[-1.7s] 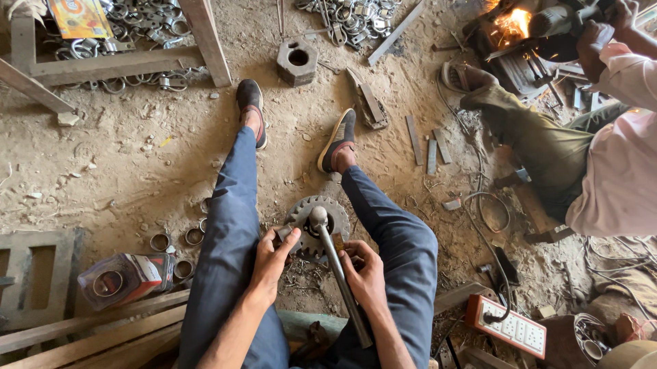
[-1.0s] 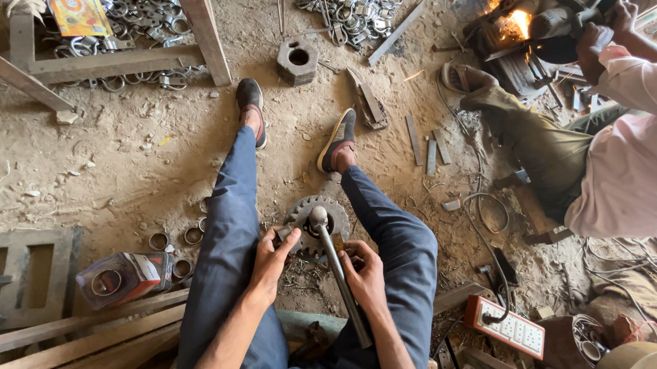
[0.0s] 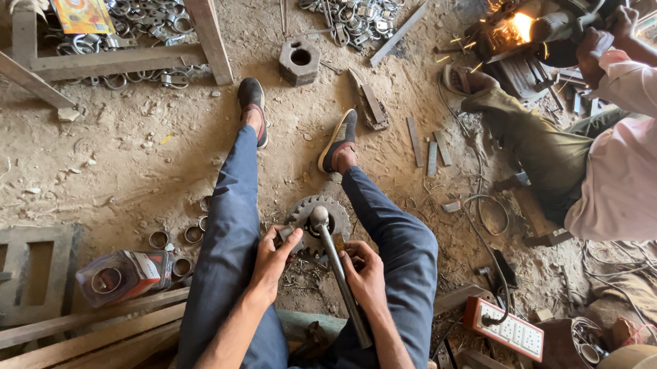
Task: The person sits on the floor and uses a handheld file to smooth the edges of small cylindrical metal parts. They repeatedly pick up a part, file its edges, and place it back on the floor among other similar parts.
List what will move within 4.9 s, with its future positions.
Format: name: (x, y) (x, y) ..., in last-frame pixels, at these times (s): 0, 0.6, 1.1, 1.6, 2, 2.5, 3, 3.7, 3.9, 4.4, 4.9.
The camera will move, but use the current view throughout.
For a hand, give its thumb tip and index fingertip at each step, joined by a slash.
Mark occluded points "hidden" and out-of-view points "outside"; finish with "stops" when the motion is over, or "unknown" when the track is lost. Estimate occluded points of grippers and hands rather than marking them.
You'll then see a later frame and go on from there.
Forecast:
short steel ring: (286, 236) (289, 234) (289, 235) (289, 236) (289, 236) (289, 237) (290, 239) (283, 236) (286, 225) (303, 232) (301, 231)
left hand: (300, 233)/(295, 235) (301, 234)/(297, 235) (302, 233)/(298, 235) (302, 234)/(297, 235) (301, 235)/(297, 237) (301, 235)/(297, 237) (279, 223)/(294, 231) (273, 223)/(287, 227) (298, 228)/(283, 212) (312, 242)/(298, 216) (309, 242)/(293, 214)
right hand: (341, 251)/(342, 249) (343, 252)/(345, 249) (343, 254)/(345, 250) (343, 254)/(345, 250) (343, 255)/(345, 252) (343, 254)/(343, 252) (345, 254)/(346, 252) (345, 254)/(345, 252) (350, 249)/(350, 249) (341, 245)/(341, 237) (324, 249)/(312, 238)

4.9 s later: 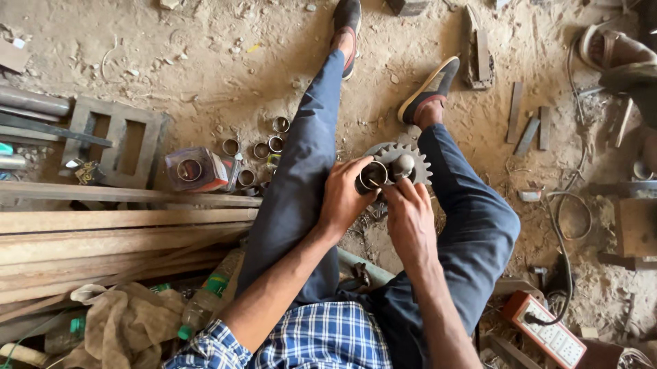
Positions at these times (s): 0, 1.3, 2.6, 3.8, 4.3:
short steel ring: (373, 175) (378, 182) outside (484, 248) (385, 183)
left hand: (376, 189)/(371, 155) (379, 198)/(379, 168) (543, 304)/(537, 277) (493, 281)/(513, 237) (388, 201)/(391, 169)
right hand: (392, 200)/(384, 186) (404, 196)/(397, 179) (417, 193)/(420, 182) (415, 200)/(424, 185) (439, 200)/(444, 196)

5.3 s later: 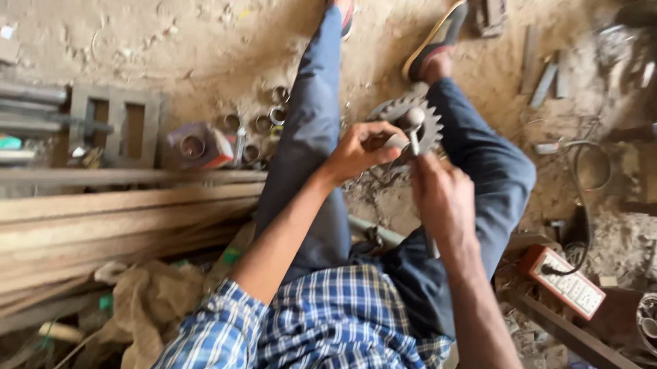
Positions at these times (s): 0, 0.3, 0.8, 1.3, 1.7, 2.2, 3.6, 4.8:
small flat hand file: (421, 156) (410, 159) (406, 175) (411, 170) (477, 182) (478, 183) (455, 157) (460, 197)
short steel ring: (395, 146) (398, 149) (398, 158) (216, 126) (180, 149) (183, 144) stops
short steel ring: hidden hidden hidden hidden hidden hidden (263, 107) (423, 189)
left hand: (400, 154)/(405, 144) (399, 158)/(405, 149) (397, 171)/(403, 155) (222, 133)/(202, 118) (187, 146)/(161, 136) (187, 131)/(170, 125) (274, 107)/(269, 102) (427, 208)/(427, 177)
right hand: (414, 169)/(414, 165) (413, 170)/(417, 171) (406, 177)/(407, 175) (417, 181)/(423, 195) (482, 192)/(477, 199) (483, 196)/(477, 200) (457, 164)/(455, 171) (450, 204)/(454, 198)

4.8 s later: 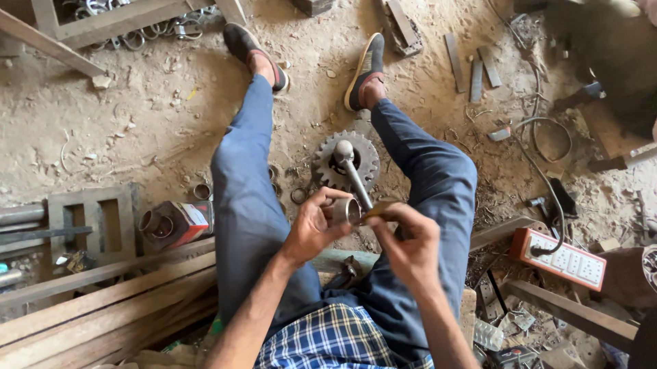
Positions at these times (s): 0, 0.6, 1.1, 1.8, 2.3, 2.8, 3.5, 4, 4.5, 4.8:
small flat hand file: (378, 210) (355, 219) (354, 219) (355, 236) (351, 232) (348, 229) (345, 234) (347, 239) (349, 244) (361, 227)
short steel ring: (346, 211) (333, 212) (333, 216) (340, 220) (330, 220) (331, 227) (329, 227) (328, 228) (340, 225) (338, 221)
left hand: (351, 228)/(350, 198) (329, 217)/(341, 206) (333, 226)/(344, 204) (336, 231)/(344, 206) (333, 240)/(339, 216) (331, 239)/(338, 221) (330, 236)/(338, 220) (328, 238)/(339, 223) (342, 232)/(350, 218) (338, 231)/(349, 218)
right hand: (370, 220)/(373, 213) (366, 230)/(359, 216) (368, 233)/(358, 223) (364, 242)/(365, 244) (359, 252)/(358, 248) (352, 252)/(358, 253) (353, 247)/(348, 246) (360, 259)/(354, 253) (368, 257)/(357, 251) (370, 250)/(363, 252)

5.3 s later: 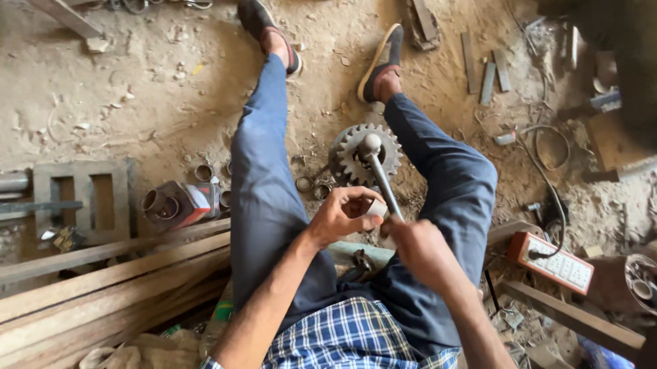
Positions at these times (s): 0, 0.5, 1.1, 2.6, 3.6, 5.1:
small flat hand file: (384, 223) (386, 232) (385, 226) (371, 196) (391, 209) (370, 215)
short steel ring: (376, 211) (375, 218) (372, 216) (349, 186) (374, 201) (348, 203)
left hand: (380, 220)/(384, 204) (376, 232)/(383, 213) (369, 235)/(382, 212) (329, 191)/(352, 174) (382, 223)/(384, 187) (350, 217)/(360, 192)
right hand: (389, 231)/(390, 235) (393, 235)/(392, 240) (392, 244)/(383, 244) (375, 206)/(384, 209) (402, 207)/(408, 227) (384, 229)/(389, 224)

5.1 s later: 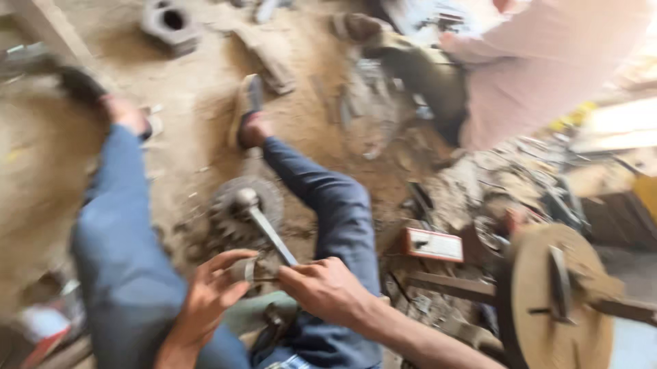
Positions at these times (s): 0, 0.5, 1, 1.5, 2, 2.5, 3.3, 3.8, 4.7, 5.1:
small flat hand file: (267, 279) (269, 282) (276, 285) (295, 284) (299, 300) (298, 285) (301, 271) (296, 281) (286, 269) (302, 268)
short steel ring: (244, 271) (248, 271) (267, 268) (278, 286) (280, 286) (281, 284) (271, 266) (275, 268) (275, 256) (257, 259)
left hand: (251, 285)/(255, 254) (253, 289)/(253, 251) (266, 287)/(269, 255) (281, 304)/(289, 274) (281, 313)/(285, 275) (277, 304)/(289, 271) (291, 284)/(270, 246) (292, 287)/(275, 251) (289, 277)/(272, 245) (245, 251)/(266, 247)
right hand: (286, 287)/(289, 280) (281, 284)/(287, 302) (283, 306)/(288, 290) (301, 286)/(305, 297) (310, 292)/(316, 314) (313, 301)/(315, 300) (319, 281)/(318, 278) (307, 288)/(313, 296) (300, 277)/(284, 295) (319, 273)/(315, 263)

